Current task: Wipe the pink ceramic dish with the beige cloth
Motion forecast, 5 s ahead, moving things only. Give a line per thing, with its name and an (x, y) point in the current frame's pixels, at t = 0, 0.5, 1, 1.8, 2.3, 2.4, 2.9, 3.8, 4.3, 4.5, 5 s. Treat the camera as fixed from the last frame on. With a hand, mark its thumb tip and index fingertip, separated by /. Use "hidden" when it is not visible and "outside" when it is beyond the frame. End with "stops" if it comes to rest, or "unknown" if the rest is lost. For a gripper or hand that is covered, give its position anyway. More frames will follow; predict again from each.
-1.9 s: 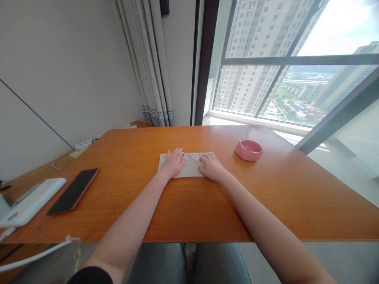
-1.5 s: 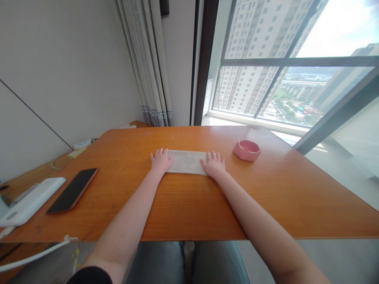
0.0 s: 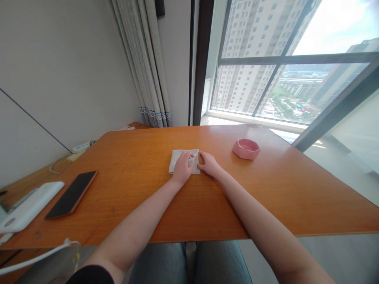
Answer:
beige cloth: (184, 161) (188, 162) (219, 169) (268, 177) (265, 179) stops
pink ceramic dish: (246, 149) (246, 149) (246, 149) (246, 149) (246, 149) (246, 149) (246, 149) (246, 149) (246, 149) (244, 147) (207, 146)
left hand: (192, 165)/(196, 159) (185, 159)/(185, 154) (190, 167)/(191, 160) (191, 167)/(191, 160) (192, 171)/(196, 167) (192, 172)/(195, 169) (192, 173)/(195, 170) (193, 172)/(196, 169) (195, 169)/(196, 169) (195, 169)/(196, 169) (193, 164)/(195, 152)
right hand: (198, 165)/(198, 153) (201, 154)/(198, 148) (193, 170)/(194, 159) (242, 171)/(238, 165) (190, 166)/(183, 157) (189, 167)/(181, 161) (191, 168)/(182, 163) (190, 168)/(182, 163) (235, 142)/(241, 137) (235, 149)/(243, 148) (203, 154)/(207, 155)

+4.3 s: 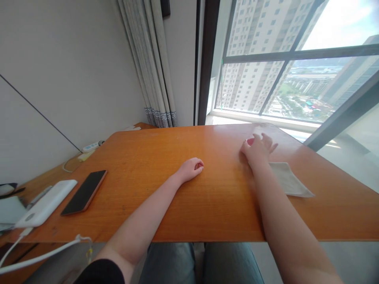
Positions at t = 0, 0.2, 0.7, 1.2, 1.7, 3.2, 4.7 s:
beige cloth: (285, 179) (285, 179) (285, 179) (285, 179) (285, 179) (130, 192) (125, 192)
pink ceramic dish: (252, 145) (254, 146) (215, 145) (165, 144) (130, 151) (128, 156) (128, 156)
left hand: (202, 168)/(203, 168) (203, 168)/(203, 168) (201, 163)/(203, 151) (173, 155)/(167, 152) (143, 156)/(136, 152) (164, 181)/(163, 174) (156, 171)/(159, 168)
right hand: (244, 141)/(250, 136) (243, 148)/(251, 147) (211, 153)/(214, 154) (199, 154)/(201, 140) (202, 155)/(202, 147) (212, 178)/(208, 174) (195, 196)/(199, 174)

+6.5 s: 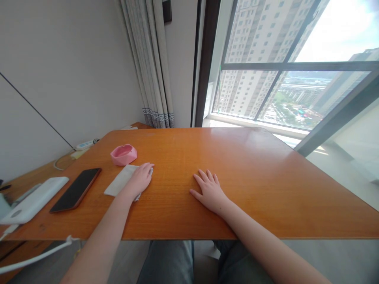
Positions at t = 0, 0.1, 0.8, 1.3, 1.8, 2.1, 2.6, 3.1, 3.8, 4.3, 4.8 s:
beige cloth: (123, 181) (123, 181) (123, 181) (123, 181) (123, 181) (123, 181) (123, 181) (123, 181) (123, 181) (119, 187) (159, 156)
pink ceramic dish: (124, 155) (124, 155) (124, 155) (124, 155) (124, 155) (124, 155) (135, 145) (190, 155) (193, 160) stops
left hand: (149, 173)/(154, 166) (148, 173)/(150, 166) (190, 163)/(194, 162) (194, 166)/(198, 165) (194, 166)/(199, 164) (155, 149)/(152, 143) (147, 149)/(146, 150) (195, 165)/(193, 165) (173, 153)/(171, 142) (109, 183)/(106, 177) (159, 146)/(163, 147)

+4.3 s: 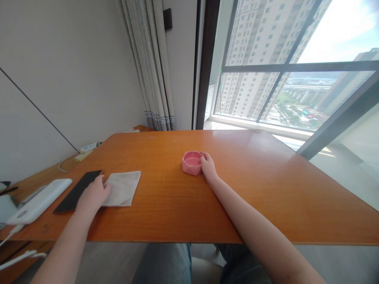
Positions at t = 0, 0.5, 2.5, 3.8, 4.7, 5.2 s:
beige cloth: (120, 189) (156, 159) (200, 159) stops
pink ceramic dish: (192, 163) (194, 162) (194, 154) stops
left hand: (110, 185)/(108, 179) (159, 149)/(163, 150) (192, 158)/(184, 149) (193, 159)/(181, 146) (191, 159)/(181, 147) (192, 159)/(187, 149)
right hand: (201, 158)/(199, 153) (210, 142)/(202, 141) (194, 168)/(193, 166) stops

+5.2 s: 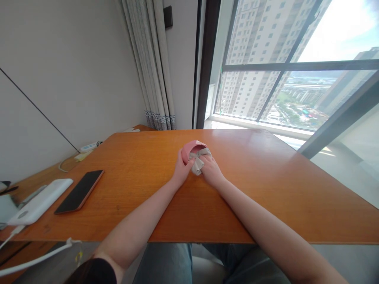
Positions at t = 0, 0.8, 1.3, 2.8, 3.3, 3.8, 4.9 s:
beige cloth: (199, 159) (196, 164) (196, 162) (208, 150) (206, 151) stops
pink ceramic dish: (193, 152) (190, 155) (190, 153) hidden (195, 152) (192, 151) (193, 162)
right hand: (196, 164)/(193, 164) (194, 166)/(192, 168) (195, 164)/(193, 165) (208, 151)/(205, 150) unknown

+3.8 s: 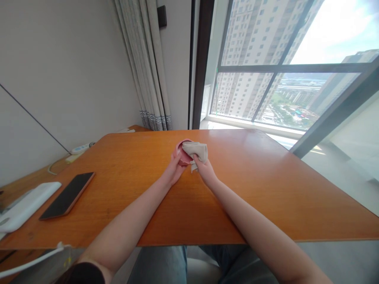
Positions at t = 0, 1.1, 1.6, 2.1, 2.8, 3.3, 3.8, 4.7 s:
beige cloth: (197, 152) (197, 153) (198, 154) (200, 152) (202, 152) (209, 153) (207, 155) (200, 148)
pink ceramic dish: (186, 152) (187, 164) (189, 167) (190, 161) (188, 162) (190, 159) stops
left hand: (182, 151)/(185, 145) (180, 153)/(185, 149) (183, 154)/(190, 153) (185, 155)/(189, 151) (180, 154)/(186, 152) unknown
right hand: (195, 155)/(193, 154) (196, 154)/(193, 155) (197, 154)/(194, 154) (196, 156)/(195, 152) (200, 154)/(197, 152) (202, 155)/(200, 150) (199, 158)/(201, 148) (197, 150)/(194, 147)

